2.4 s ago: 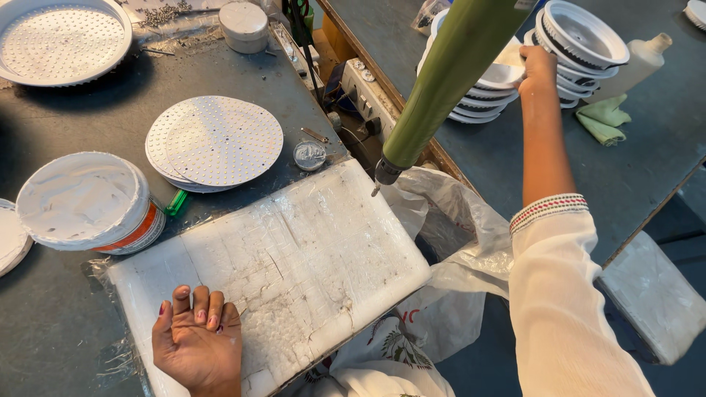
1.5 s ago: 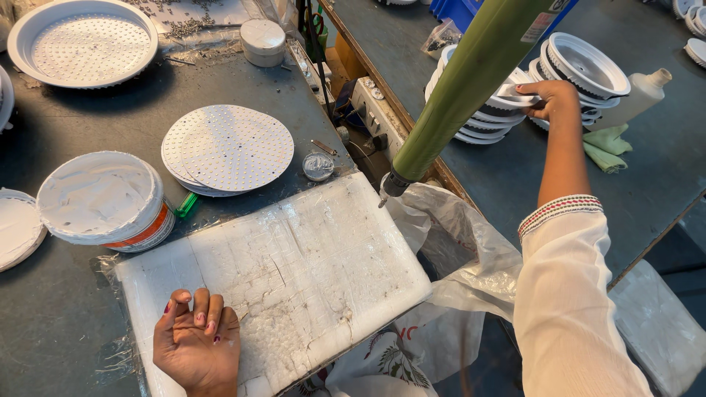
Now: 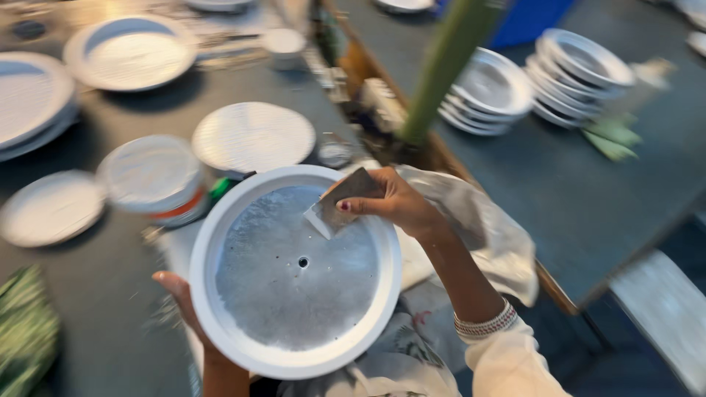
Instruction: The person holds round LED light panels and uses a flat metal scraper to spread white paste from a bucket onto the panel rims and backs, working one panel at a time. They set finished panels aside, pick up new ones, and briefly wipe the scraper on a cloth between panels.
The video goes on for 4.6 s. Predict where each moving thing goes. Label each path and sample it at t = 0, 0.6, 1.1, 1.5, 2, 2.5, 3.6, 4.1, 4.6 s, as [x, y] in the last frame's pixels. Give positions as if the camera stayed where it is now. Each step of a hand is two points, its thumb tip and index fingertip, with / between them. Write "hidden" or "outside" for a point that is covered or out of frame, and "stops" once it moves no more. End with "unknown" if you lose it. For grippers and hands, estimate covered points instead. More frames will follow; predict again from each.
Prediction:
round white light panel housing: [296, 271] [252, 292] [254, 291] [253, 291] [250, 292] [250, 292] [252, 293] [249, 275] [269, 264]
flat metal scraper: [342, 203] [171, 139] [193, 163] [173, 142] [162, 157] [169, 144] [250, 268] [294, 223] [278, 201]
left hand: [167, 285]/[225, 248] [177, 336]/[205, 299] [173, 330]/[204, 293] [170, 330]/[203, 292] [165, 330]/[199, 292] [164, 330]/[198, 293] [174, 330]/[202, 295] [206, 306]/[187, 236] [251, 277]/[224, 215]
right hand: [347, 212]/[336, 197] [185, 139]/[173, 132] [205, 162]/[194, 178] [181, 143]/[162, 144] [178, 171]/[145, 159] [161, 146]/[156, 129] [292, 281]/[248, 275] [294, 233]/[282, 221] [270, 208]/[271, 215]

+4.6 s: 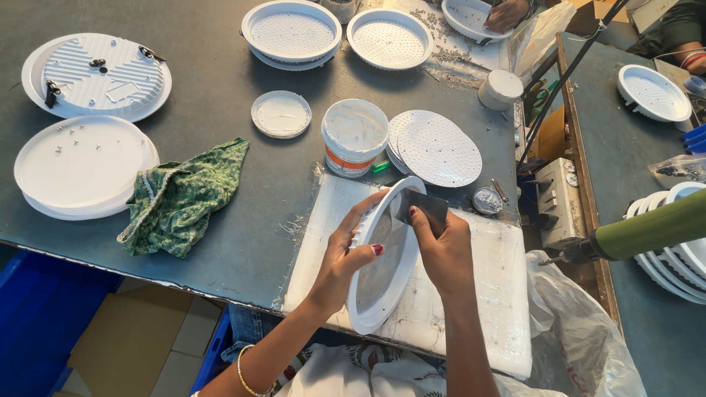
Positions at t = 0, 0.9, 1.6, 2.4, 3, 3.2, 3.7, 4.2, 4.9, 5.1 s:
round white light panel housing: [386, 254] [385, 236] [398, 250] [385, 252] [383, 253] [384, 255] [385, 261] [385, 260] [379, 253] [380, 250]
flat metal scraper: [422, 211] [378, 281] [413, 282] [415, 248] [417, 226] [400, 244] [425, 236] [372, 259] [382, 230] [360, 280]
left hand: [375, 254]/[384, 194] [369, 200]/[385, 170] [385, 250]/[395, 191] [364, 250]/[372, 193] [361, 253]/[368, 197] [362, 258]/[371, 199] [362, 258]/[368, 212] [354, 250]/[363, 209] [345, 235]/[361, 199] [344, 227]/[362, 194]
right hand: [413, 211]/[408, 217] [388, 301]/[372, 288] [413, 289]/[407, 264] [413, 252]/[406, 232] [414, 233]/[411, 211] [401, 255]/[404, 232] [417, 228]/[419, 241] [375, 266]/[374, 235] [377, 235]/[374, 210] [362, 288]/[349, 255]

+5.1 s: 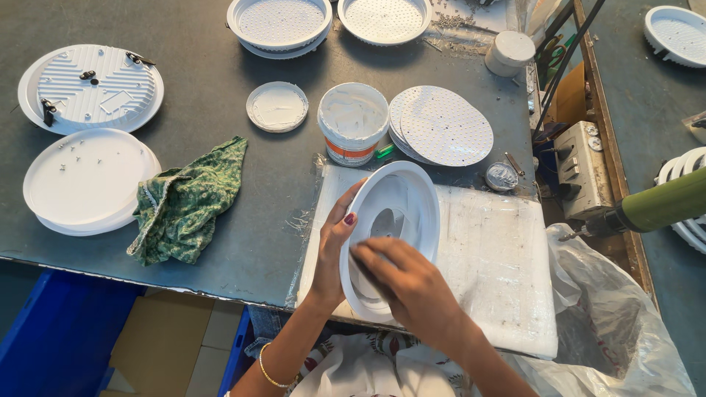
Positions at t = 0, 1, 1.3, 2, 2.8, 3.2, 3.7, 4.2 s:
round white light panel housing: [389, 240] [391, 242] [388, 242] [388, 244] [390, 245] [390, 245] [355, 238] [360, 223]
flat metal scraper: [371, 273] [408, 286] [418, 224] [407, 229] [405, 306] [404, 303] [396, 292] [362, 241]
left hand: [349, 221]/[366, 183] [354, 222]/[366, 184] [352, 223]/[364, 184] [353, 225]/[363, 185] [357, 228]/[364, 188] [356, 228]/[363, 188] [333, 196]/[338, 159] [343, 179]/[350, 144]
right hand: [374, 281]/[357, 249] [404, 279]/[390, 254] [413, 227]/[403, 206] [402, 236]/[392, 212] [403, 304]/[394, 280] [401, 307]/[389, 281] [392, 305]/[393, 279] [361, 267]/[360, 242]

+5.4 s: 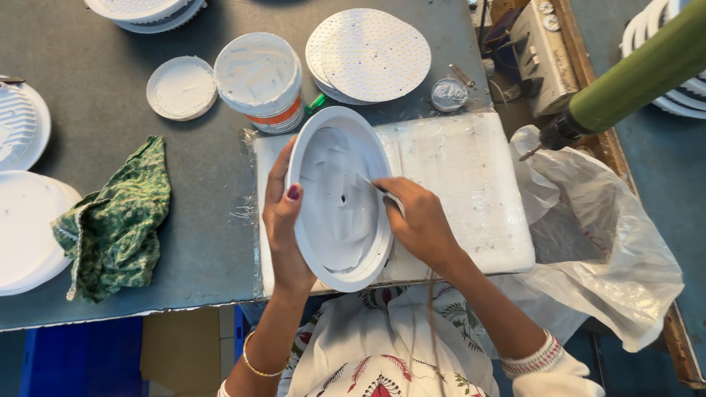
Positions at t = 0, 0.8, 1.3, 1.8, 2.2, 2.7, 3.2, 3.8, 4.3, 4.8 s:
round white light panel housing: [340, 198] [345, 215] [340, 217] [335, 220] [354, 200] [348, 201] stops
flat metal scraper: [386, 194] [386, 173] [389, 183] [331, 251] [431, 135] [444, 132] [454, 119] [416, 106] [400, 95] [401, 93]
green patterned cloth: [116, 223] [116, 223] [116, 223] [116, 223] [116, 223] [116, 223] [126, 208] [126, 180] [153, 185] [153, 185]
left hand: [296, 191]/[296, 142] [319, 229]/[311, 173] [304, 226]/[300, 173] [293, 217]/[297, 170] [262, 181]/[281, 158] [194, 195]/[155, 176] [157, 203]/[159, 200] [152, 208]/[136, 204] [434, 242]/[423, 195] [474, 244]/[454, 195]
right hand: [390, 205]/[378, 184] [381, 179]/[374, 154] [378, 188]/[379, 184] [339, 248]/[316, 223] [437, 139]/[435, 134] [450, 134]/[444, 131] [458, 118]/[455, 113] [423, 103]/[412, 100] [406, 91]/[400, 92] [409, 88]/[402, 88]

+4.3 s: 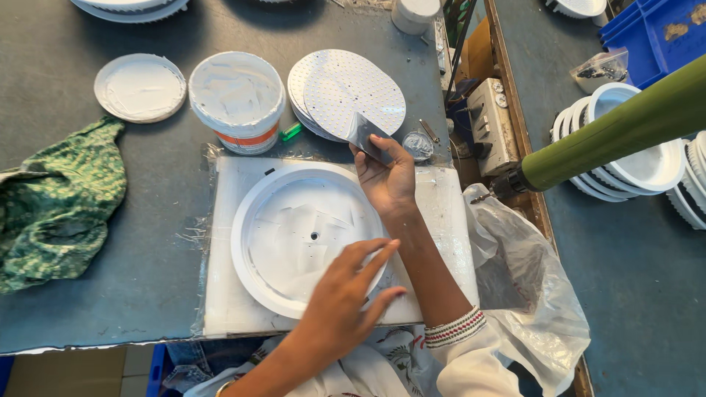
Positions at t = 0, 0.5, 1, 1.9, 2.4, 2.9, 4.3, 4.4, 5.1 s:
flat metal scraper: [371, 140] [372, 137] [382, 131] [397, 125] [404, 124] stops
left hand: [392, 291]/[386, 243] [426, 293]/[413, 244] [428, 288]/[414, 242] [431, 287]/[422, 238] [433, 289]/[428, 244] [437, 290]/[431, 245] [440, 293]/[433, 267] [441, 294]/[430, 280] [440, 235]/[417, 219]
right hand: [377, 138]/[371, 136] [380, 135]/[373, 133] [389, 131]/[383, 128] [405, 125]/[397, 122] [410, 125]/[408, 120] stops

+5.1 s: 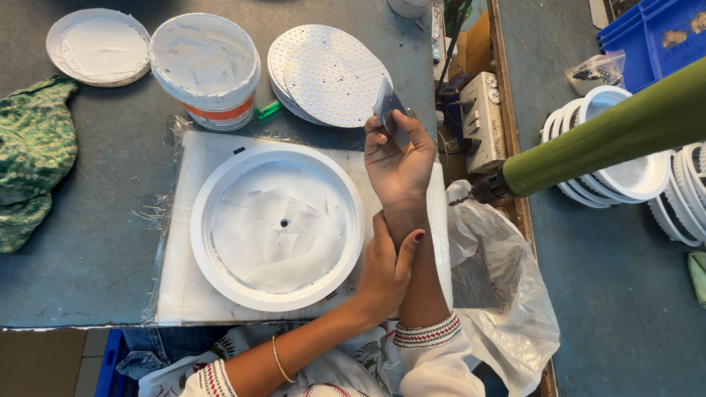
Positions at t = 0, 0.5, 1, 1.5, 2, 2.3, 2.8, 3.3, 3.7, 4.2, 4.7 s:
flat metal scraper: [392, 111] [388, 112] [379, 110] [379, 110] [385, 110] [382, 110] [387, 115] [429, 107] [435, 96] [437, 86] [346, 124]
round LED circuit board: [338, 76] [338, 76] [338, 76] [338, 76] [338, 76] [338, 76] [338, 76] [338, 76] [342, 64] [307, 123] [259, 235]
left hand: [418, 231]/[397, 213] [407, 214]/[397, 221] [374, 210]/[390, 243] [404, 221]/[401, 224] [414, 244]/[406, 212] [412, 267]/[407, 211] [419, 249]/[402, 232] [384, 187]/[359, 196] [371, 110]/[364, 103] [292, 87]/[290, 106] [169, 230]/[244, 202]
right hand: [401, 115]/[396, 110] [399, 117]/[394, 110] [392, 118]/[380, 115] [393, 119]/[380, 114] [398, 119]/[384, 109] [396, 119]/[382, 111] [400, 119]/[390, 115] [436, 112]/[436, 112] [440, 94]/[445, 91] [443, 86]/[439, 83] [358, 126]/[342, 116]

